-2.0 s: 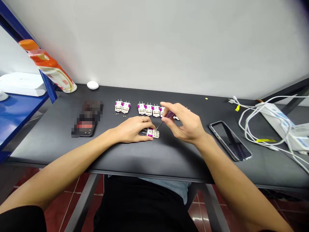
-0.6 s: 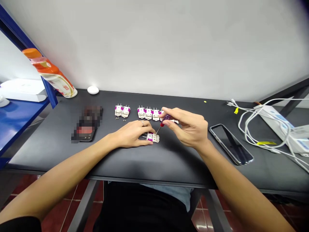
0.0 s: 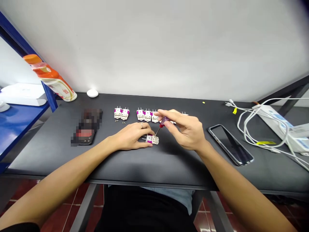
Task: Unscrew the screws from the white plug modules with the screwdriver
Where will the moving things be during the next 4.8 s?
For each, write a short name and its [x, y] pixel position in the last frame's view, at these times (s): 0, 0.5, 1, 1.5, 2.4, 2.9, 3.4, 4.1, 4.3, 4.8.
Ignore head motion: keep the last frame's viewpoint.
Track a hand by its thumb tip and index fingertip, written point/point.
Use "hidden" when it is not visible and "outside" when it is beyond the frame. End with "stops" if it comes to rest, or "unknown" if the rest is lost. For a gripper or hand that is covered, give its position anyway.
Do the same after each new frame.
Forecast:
purple-handled screwdriver: [162, 125] [162, 127] [164, 127] [161, 128] [161, 127] [160, 129] [160, 129] [132, 178] [140, 158] [163, 119]
left hand: [152, 145]/[154, 136] [152, 145]/[154, 136] [152, 145]/[154, 136] [152, 145]/[154, 136] [152, 145]/[154, 136] [152, 144]/[154, 136] [152, 145]/[153, 136] [150, 141]/[153, 134] stops
right hand: [163, 122]/[154, 111] [163, 123]/[156, 112] [167, 122]/[156, 112] [159, 125]/[157, 118] [163, 125]/[155, 117] [160, 126]/[156, 119] [161, 125]/[156, 119] [136, 182]/[133, 183] [146, 157]/[140, 162] [159, 122]/[159, 114]

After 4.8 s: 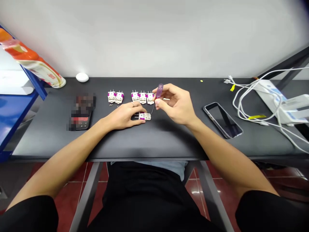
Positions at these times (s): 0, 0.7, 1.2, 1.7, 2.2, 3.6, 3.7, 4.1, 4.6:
purple-handled screwdriver: [157, 99] [156, 103] [155, 103] [157, 105] [151, 103] [154, 105] stops
right hand: [153, 101]/[152, 94] [153, 101]/[153, 100] [153, 102]/[153, 100] [155, 103]/[151, 98] [152, 98]/[149, 100] [154, 103]/[149, 102] [156, 104]/[149, 102] [156, 103]/[153, 103] [157, 104]/[147, 101]

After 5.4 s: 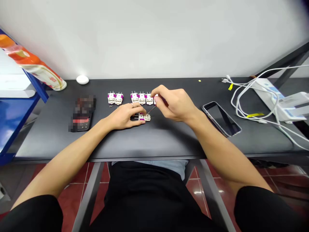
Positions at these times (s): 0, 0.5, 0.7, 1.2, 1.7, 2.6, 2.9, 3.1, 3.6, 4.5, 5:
purple-handled screwdriver: [156, 106] [157, 109] [156, 110] hidden hidden [152, 111] [152, 110] stops
right hand: [156, 98]/[151, 98] [156, 101]/[149, 102] [154, 102]/[148, 103] [150, 107]/[146, 108] [149, 112]/[146, 113] [150, 107]/[146, 110] [152, 108]/[144, 109] [152, 105]/[148, 108] [152, 106]/[148, 108] [152, 106]/[150, 107] [155, 106]/[149, 108]

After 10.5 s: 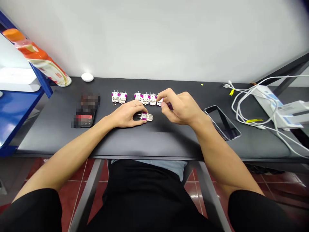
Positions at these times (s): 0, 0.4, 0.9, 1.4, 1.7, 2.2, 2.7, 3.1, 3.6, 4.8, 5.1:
purple-handled screwdriver: [169, 106] [166, 111] [165, 115] [157, 115] [153, 115] [148, 116] [148, 115] [143, 111] hidden [153, 112] [158, 106]
white and purple plug module: [147, 117] [139, 108] [135, 107] [130, 98] [128, 97] [130, 99] [130, 100] [130, 98] [122, 97] [130, 97] [130, 97]
white and purple plug module: [138, 97] [138, 97] [138, 97] [138, 97] [138, 97] [138, 97] [138, 97] [138, 97] [138, 97] [138, 107] [140, 114]
left hand: [146, 121]/[146, 115] [134, 110]/[144, 109] [133, 110]/[140, 104] [130, 104]/[137, 96] [129, 99]/[134, 89] [133, 101]/[135, 91] [131, 104]/[134, 98] [129, 103]/[134, 96] [125, 99]/[131, 93] [141, 112]/[139, 104] [142, 121]/[143, 111]
right hand: [163, 104]/[156, 100] [161, 106]/[154, 103] [160, 107]/[152, 105] [157, 106]/[148, 107] [149, 111]/[147, 108] [144, 115]/[140, 117] [146, 115]/[140, 117] [142, 110]/[136, 112] [134, 107]/[129, 108] [150, 114]/[143, 109] [149, 111]/[148, 106]

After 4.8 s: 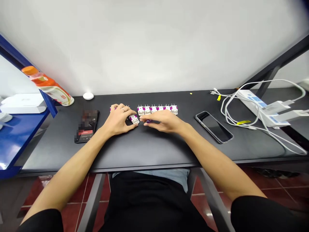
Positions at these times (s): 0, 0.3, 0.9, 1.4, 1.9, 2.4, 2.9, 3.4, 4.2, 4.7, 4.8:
purple-handled screwdriver: [148, 122] [151, 117] [151, 116] [152, 116] [151, 117] [150, 117] [152, 118] [152, 120] [153, 125] stops
white and purple plug module: [134, 119] [136, 125] [138, 125] [144, 129] [145, 131] [145, 129] [148, 133] stops
left hand: [138, 123]/[136, 116] [140, 131]/[140, 122] [137, 127]/[139, 123] [142, 131]/[143, 127] [143, 134]/[146, 128] [144, 134]/[145, 128] [148, 138]/[146, 132] stops
right hand: [145, 124]/[139, 121] [143, 122]/[143, 118] [144, 117]/[144, 112] [145, 115]/[149, 113] [144, 116]/[148, 114] [144, 115]/[145, 112] [149, 119]/[149, 119] [147, 118]/[147, 117] [153, 120]/[146, 121] [151, 117]/[145, 115] [153, 119]/[144, 114]

